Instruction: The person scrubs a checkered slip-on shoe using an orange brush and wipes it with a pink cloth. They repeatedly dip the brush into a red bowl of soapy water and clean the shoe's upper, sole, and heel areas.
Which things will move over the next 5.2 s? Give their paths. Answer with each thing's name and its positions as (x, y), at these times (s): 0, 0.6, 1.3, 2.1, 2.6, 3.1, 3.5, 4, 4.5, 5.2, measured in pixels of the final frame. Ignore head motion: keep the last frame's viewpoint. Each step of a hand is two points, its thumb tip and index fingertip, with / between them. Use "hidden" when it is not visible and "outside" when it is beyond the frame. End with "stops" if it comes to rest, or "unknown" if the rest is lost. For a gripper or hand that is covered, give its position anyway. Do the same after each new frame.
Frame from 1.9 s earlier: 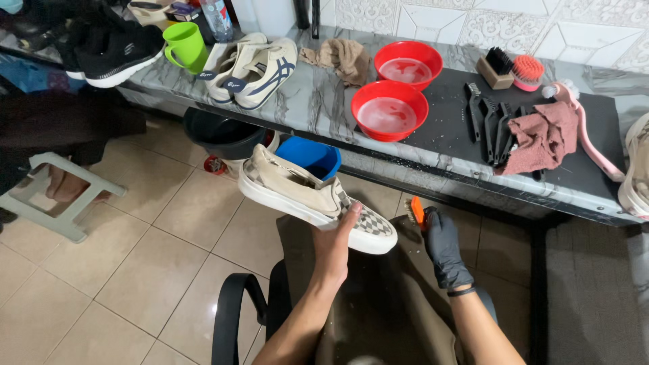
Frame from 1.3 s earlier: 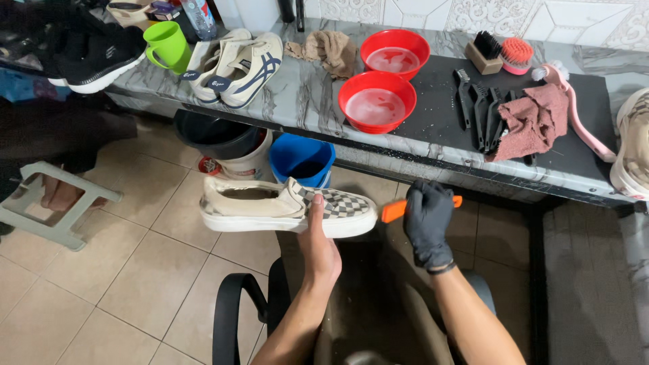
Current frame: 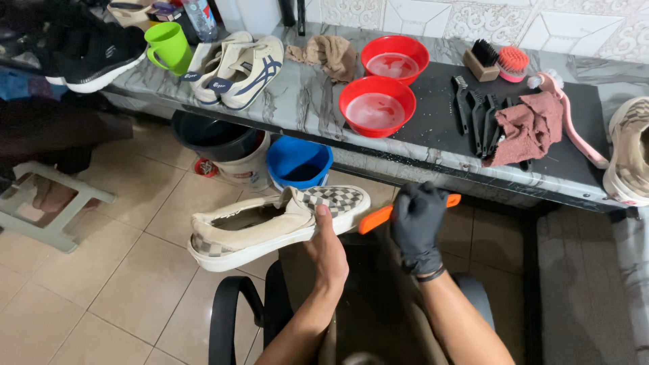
checkered slip-on shoe: (282, 223) (284, 228) (287, 232) (286, 232) (280, 226) (272, 215) (304, 194) (305, 196) (297, 200) (293, 201)
orange brush: (406, 212) (396, 218) (414, 200) (411, 197) (455, 131) (446, 112) stops
pink cloth: (527, 127) (527, 127) (527, 127) (527, 127) (527, 127) (530, 114) (559, 116) (376, 227) (407, 225) (413, 210)
left hand: (330, 194)/(311, 202) (338, 199)/(313, 200) (337, 206)/(319, 206) (337, 206)/(318, 205) (314, 224)/(303, 201) (304, 223)/(293, 194) (342, 210)/(308, 185) (356, 218)/(333, 192) (339, 207)/(291, 202) (313, 207)/(301, 198)
right hand: (406, 203)/(400, 211) (392, 211)/(391, 218) (408, 191)/(408, 202) (403, 189)/(403, 199) (457, 130)/(463, 120) (499, 124)/(541, 115) (587, 113)/(579, 122) (384, 257)/(386, 233) (421, 240)/(420, 231) (418, 232)/(424, 222)

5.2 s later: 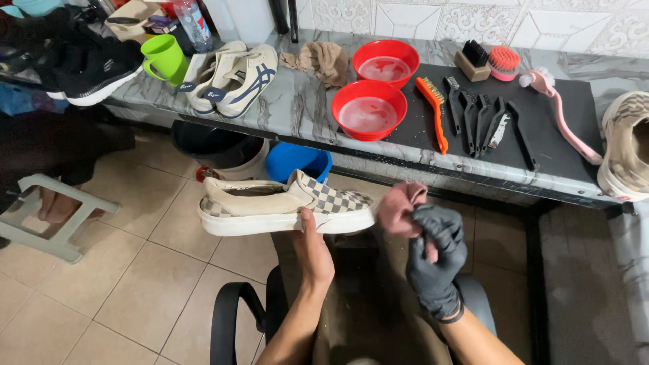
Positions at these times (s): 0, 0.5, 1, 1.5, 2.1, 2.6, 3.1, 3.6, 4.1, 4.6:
checkered slip-on shoe: (287, 205) (300, 203) (316, 202) (311, 202) (319, 202) (316, 201) (316, 202) (315, 206) (310, 204) (308, 199)
orange brush: (436, 112) (436, 112) (436, 112) (436, 112) (436, 112) (436, 112) (436, 112) (436, 112) (436, 112) (464, 84)
pink cloth: (404, 210) (403, 210) (387, 221) (354, 258) (372, 248) (367, 255) (374, 250) (375, 236) (546, 105) (546, 116)
left hand: (306, 211)/(296, 202) (275, 206)/(291, 190) (281, 213)/(314, 186) (273, 210)/(308, 189) (283, 209)/(325, 185) (282, 201)/(326, 188) (283, 205)/(333, 191) (284, 214)/(331, 191) (284, 211)/(324, 187) (279, 196)/(314, 183)
right hand: (413, 232)/(418, 222) (420, 221)/(419, 203) (407, 234)/(397, 221) (368, 242)/(366, 224) (393, 229)/(382, 204) (379, 238)/(376, 220) (389, 234)/(383, 231) (386, 254)/(380, 238) (533, 114)/(558, 92) (473, 99)/(482, 100)

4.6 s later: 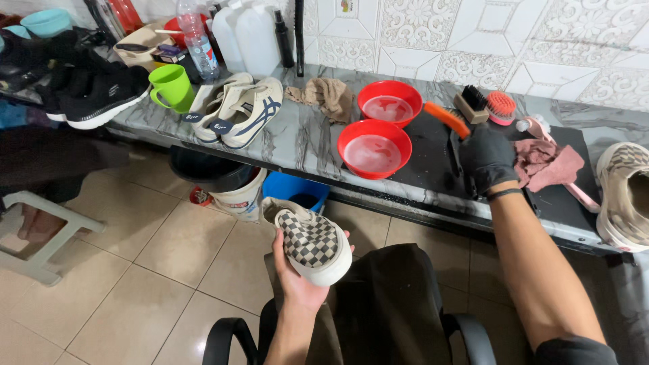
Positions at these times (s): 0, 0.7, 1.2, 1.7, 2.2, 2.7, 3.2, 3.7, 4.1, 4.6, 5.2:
checkered slip-on shoe: (308, 239) (325, 234) (373, 258) (392, 259) (393, 262) (388, 260) (388, 262) (376, 259) (376, 261) (386, 265) (383, 261)
orange brush: (461, 130) (401, 138) (492, 271) (496, 302) (489, 312) (490, 315) (483, 320) (509, 309) (492, 314) (473, 317) (471, 321)
left hand: (280, 236)/(314, 222) (299, 227)/(332, 220) (353, 239)/(384, 249) (374, 241)/(392, 238) (375, 245)/(392, 240) (370, 245)/(391, 241) (373, 247)/(389, 240) (360, 244)/(370, 236) (363, 245)/(374, 238) (370, 251)/(383, 243) (369, 248)/(384, 240)
right hand: (469, 141)/(477, 142) (423, 161)/(419, 144) (499, 269)/(482, 257) (492, 280)/(497, 300) (480, 284)/(486, 307) (487, 287)/(488, 310) (486, 291)/(487, 320) (508, 282)/(506, 309) (499, 287)/(493, 311) (479, 289)/(471, 313) (477, 288)/(471, 307)

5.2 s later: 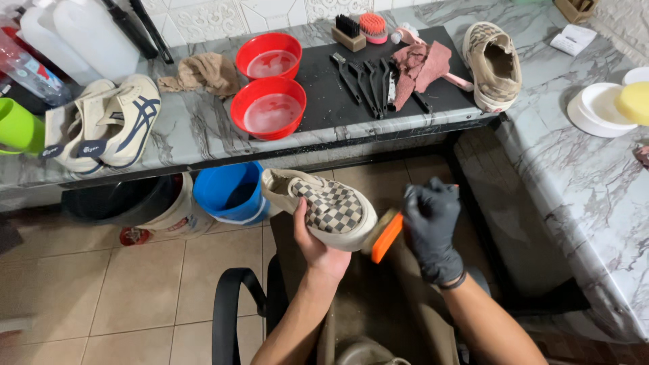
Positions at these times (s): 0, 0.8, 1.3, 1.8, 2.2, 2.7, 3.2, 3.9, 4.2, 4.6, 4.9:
checkered slip-on shoe: (322, 208) (327, 212) (370, 227) (361, 203) (314, 202) (261, 199) (284, 196) (341, 196) stops
orange brush: (406, 221) (425, 193) (421, 179) (413, 165) (325, 92) (306, 100) (351, 100) (400, 166) (398, 172) (398, 161) (397, 156)
left hand: (304, 202)/(317, 190) (306, 204)/(328, 191) (346, 217)/(366, 215) (337, 216)/(346, 201) (301, 217)/(314, 206) (244, 215)/(263, 201) (269, 205)/(290, 197) (351, 217)/(345, 200) (352, 217)/(346, 196) (355, 219)/(342, 193) (358, 220)/(343, 191)
right hand: (408, 195)/(410, 212) (441, 187)/(435, 208) (407, 197)/(392, 204) (370, 198)/(372, 178) (330, 108)/(332, 94) (304, 113)/(306, 106) (360, 117)/(355, 96) (374, 171)/(398, 176) (373, 179)/(395, 181) (375, 162)/(396, 165) (371, 164)/(391, 162)

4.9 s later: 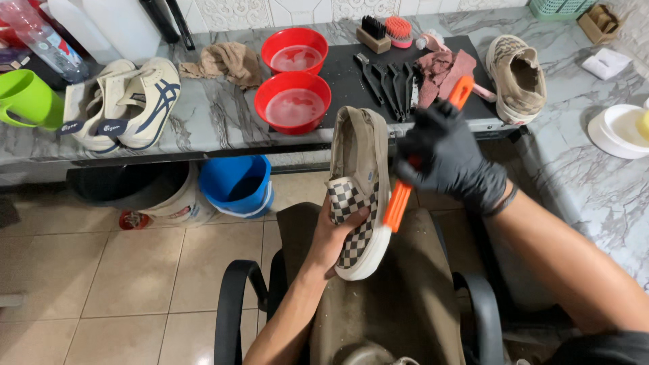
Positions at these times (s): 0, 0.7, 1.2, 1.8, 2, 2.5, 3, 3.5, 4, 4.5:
checkered slip-on shoe: (359, 193) (352, 189) (348, 188) (347, 191) (348, 191) (350, 189) (365, 198) (368, 201) (371, 206) (369, 207)
orange brush: (420, 158) (424, 153) (409, 215) (416, 206) (436, 181) (412, 222) (440, 162) (421, 173) (446, 122) (431, 167)
left hand: (374, 220)/(358, 189) (372, 211)/(348, 185) (352, 203)/(338, 190) (362, 200)/(344, 185) (363, 201)/(346, 186) (360, 204)/(348, 187) (379, 228)/(366, 200) (374, 237)/(363, 203) (374, 244)/(368, 212) (367, 240)/(368, 217)
right hand: (394, 164)/(414, 164) (402, 154)/(427, 158) (383, 226)/(403, 234) (393, 207)/(411, 215) (421, 174)/(433, 183) (393, 220)/(408, 237) (425, 156)/(441, 166) (396, 176)/(412, 181) (422, 119)/(441, 129) (413, 161)/(429, 172)

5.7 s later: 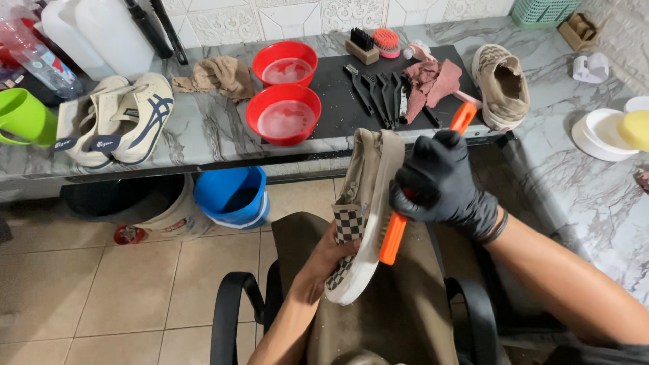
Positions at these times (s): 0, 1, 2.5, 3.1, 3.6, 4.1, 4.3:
checkered slip-on shoe: (365, 215) (362, 216) (365, 222) (367, 222) (362, 222) (353, 219) (345, 219)
orange brush: (418, 185) (426, 176) (421, 180) (441, 158) (423, 178) (429, 117) (396, 115)
left hand: (361, 251)/(361, 223) (362, 249)/(361, 222) (377, 258)/(364, 220) (365, 257)/(365, 226) (359, 260)/(358, 227) (351, 255)/(351, 227) (345, 254)/(345, 228)
right hand: (393, 185)/(410, 194) (403, 171)/(420, 185) (396, 184)/(416, 192) (426, 150)/(441, 161) (408, 175)/(422, 185) (436, 104)/(429, 112) (402, 129)/(403, 115)

